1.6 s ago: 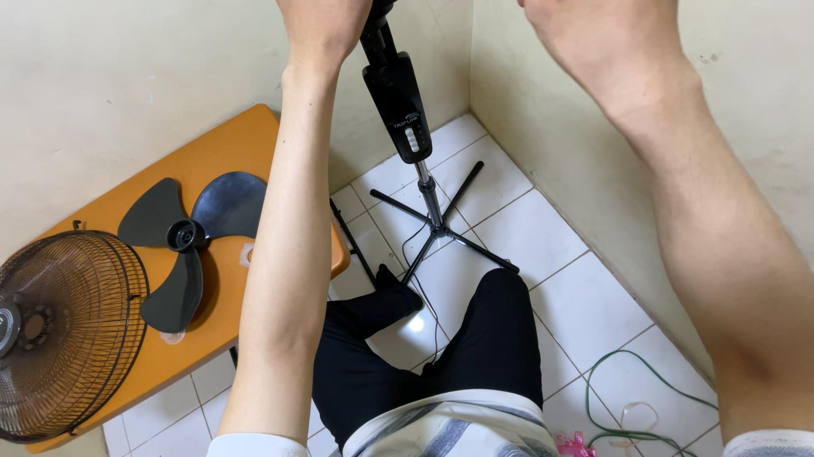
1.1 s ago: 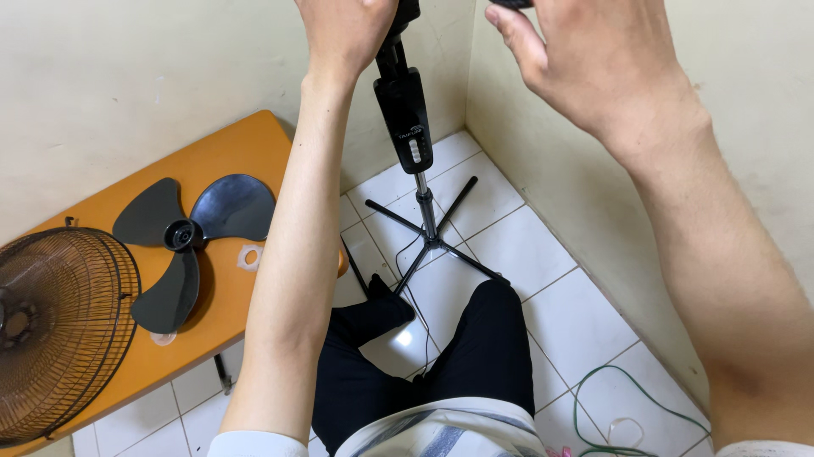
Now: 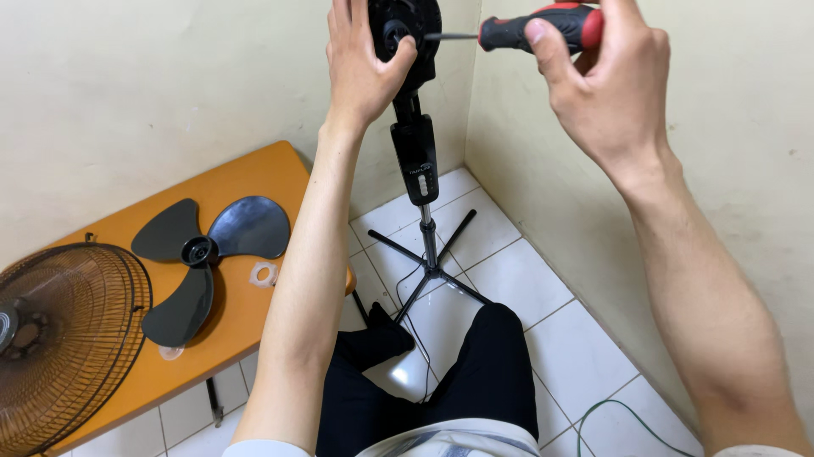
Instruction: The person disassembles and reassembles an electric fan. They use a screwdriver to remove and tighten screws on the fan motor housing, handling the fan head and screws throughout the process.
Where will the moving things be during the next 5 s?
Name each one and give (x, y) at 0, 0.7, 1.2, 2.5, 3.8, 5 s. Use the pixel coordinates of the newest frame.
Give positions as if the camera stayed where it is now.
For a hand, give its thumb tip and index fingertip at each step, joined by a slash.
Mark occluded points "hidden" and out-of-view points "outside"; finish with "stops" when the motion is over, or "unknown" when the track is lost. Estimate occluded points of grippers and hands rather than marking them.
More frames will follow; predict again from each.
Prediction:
red and black screwdriver: (515, 33) (574, 125) (499, 193) (323, 281) (321, 284) (324, 288)
black fan motor head on stand: (404, 32) (407, 31) (408, 69) stops
left hand: (407, 45)/outside (401, 60)/(359, 5) (372, 190)/(330, 148) (294, 298)/(281, 288) (285, 291)/(280, 277) (270, 290)/(269, 284)
right hand: (536, 27)/(559, 15) (600, 96)/(621, 78) (506, 140)/(503, 115) (300, 261)/(304, 247) (302, 258)/(303, 247) (308, 255)/(310, 250)

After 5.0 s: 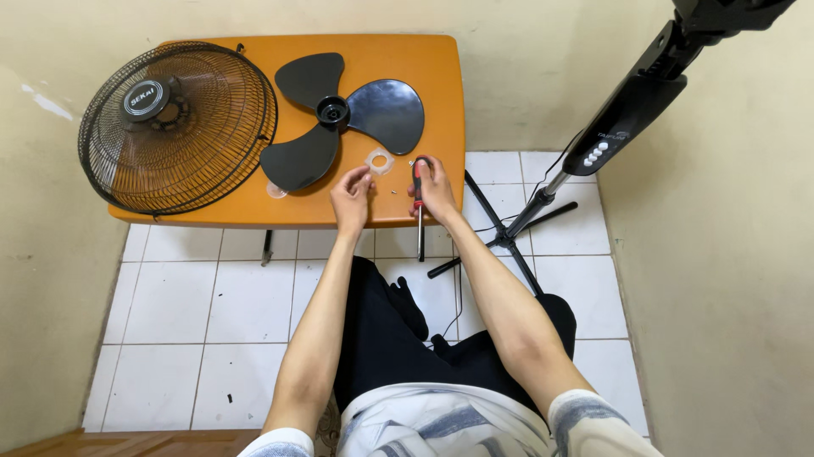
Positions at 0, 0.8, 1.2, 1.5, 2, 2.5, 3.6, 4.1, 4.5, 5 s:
red and black screwdriver: (420, 203) (558, 218) (589, 236) (604, 244) (642, 252) (718, 224) outside outside outside outside
black fan motor head on stand: (738, 13) (738, 13) (738, 13) (738, 13) (738, 13) (738, 13) outside outside outside outside
small silver screw: (369, 173) (448, 186) (475, 190) (487, 195) (509, 194) (618, 84) outside outside outside hidden
left hand: (371, 176)/(370, 170) (444, 193)/(438, 165) (470, 197)/(464, 168) (482, 200)/(479, 177) (505, 197)/(503, 174) (611, 96)/(606, 78) outside outside outside outside
right hand: (425, 163)/(424, 158) (570, 217)/(618, 203) (606, 242)/(658, 234) (618, 253)/(676, 242) (663, 268)/(712, 252) (721, 278)/(768, 250) outside outside outside outside

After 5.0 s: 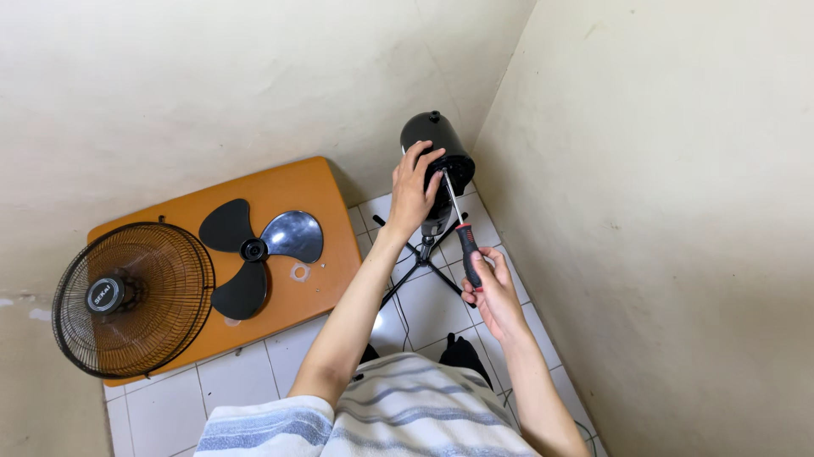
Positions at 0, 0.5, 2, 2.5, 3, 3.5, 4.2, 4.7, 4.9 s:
left hand: (440, 176)/(440, 150) (440, 169)/(440, 142) (439, 173)/(438, 148) (438, 174)/(437, 149) (437, 177)/(436, 151) (435, 177)/(435, 153) (433, 165)/(438, 143) stops
right hand: (475, 259)/(477, 253) (487, 256)/(473, 255) (480, 250)/(461, 258) (487, 247)/(472, 256) (475, 246)/(455, 250) (478, 242)/(458, 249) (473, 235)/(462, 247) (469, 232)/(455, 239) (478, 228)/(463, 236)

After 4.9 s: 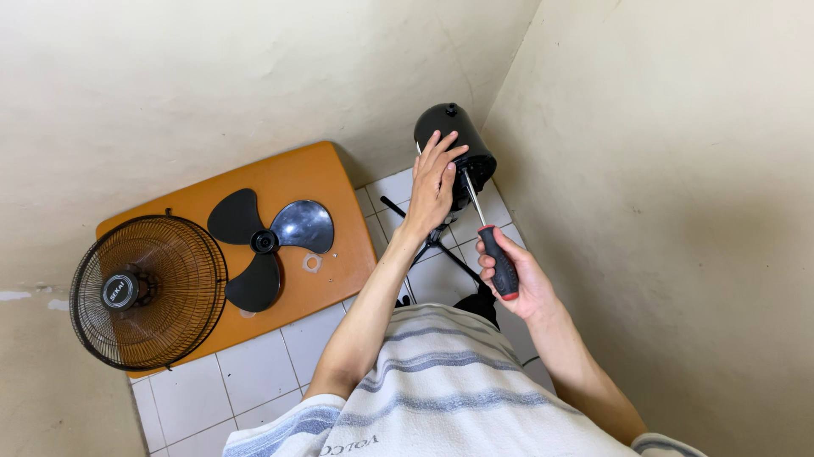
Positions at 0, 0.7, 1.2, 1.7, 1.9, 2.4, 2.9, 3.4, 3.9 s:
red and black screwdriver: (488, 237) (488, 240) (486, 240) (490, 243) (491, 239) (491, 239) (518, 247) (527, 174) (514, 166)
left hand: (452, 162)/(465, 148) (455, 163)/(468, 149) (458, 164)/(471, 149) (456, 165)/(469, 150) (454, 164)/(468, 148) (453, 165)/(465, 148) (466, 173)/(465, 148) (454, 162)/(445, 134) (454, 139)/(431, 128)
right hand: (498, 228)/(482, 235) (495, 233)/(481, 237) (498, 233)/(483, 239) (496, 236)/(485, 244) (504, 233)/(485, 242) (504, 229)/(480, 236) (519, 239)/(500, 243) (515, 166)/(511, 165) (506, 149)/(499, 166)

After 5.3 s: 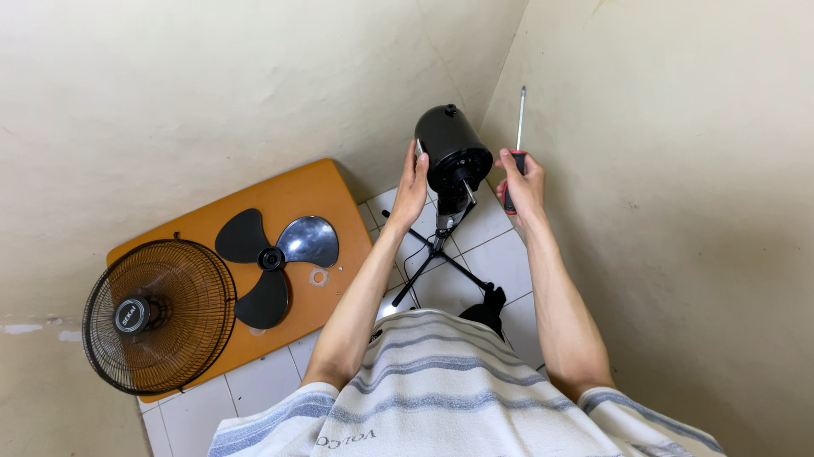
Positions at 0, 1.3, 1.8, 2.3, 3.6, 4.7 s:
red and black screwdriver: (518, 159) (477, 192) (392, 259) (347, 279) (375, 294) (361, 290)
black fan motor head on stand: (453, 149) (456, 167) stops
small silver screw: (336, 284) (336, 284) (336, 284) (336, 284) (322, 293) hidden
left hand: (423, 154)/(412, 138) (439, 229)/(411, 204) (382, 282)/(352, 263) (315, 322)/(288, 310) (331, 291)/(326, 291) (365, 312)/(366, 309)
right hand: (504, 151)/(503, 158) (472, 204)/(469, 179) (394, 270)/(389, 245) (348, 292)/(345, 270) (372, 299)/(373, 288) (362, 304)/(361, 287)

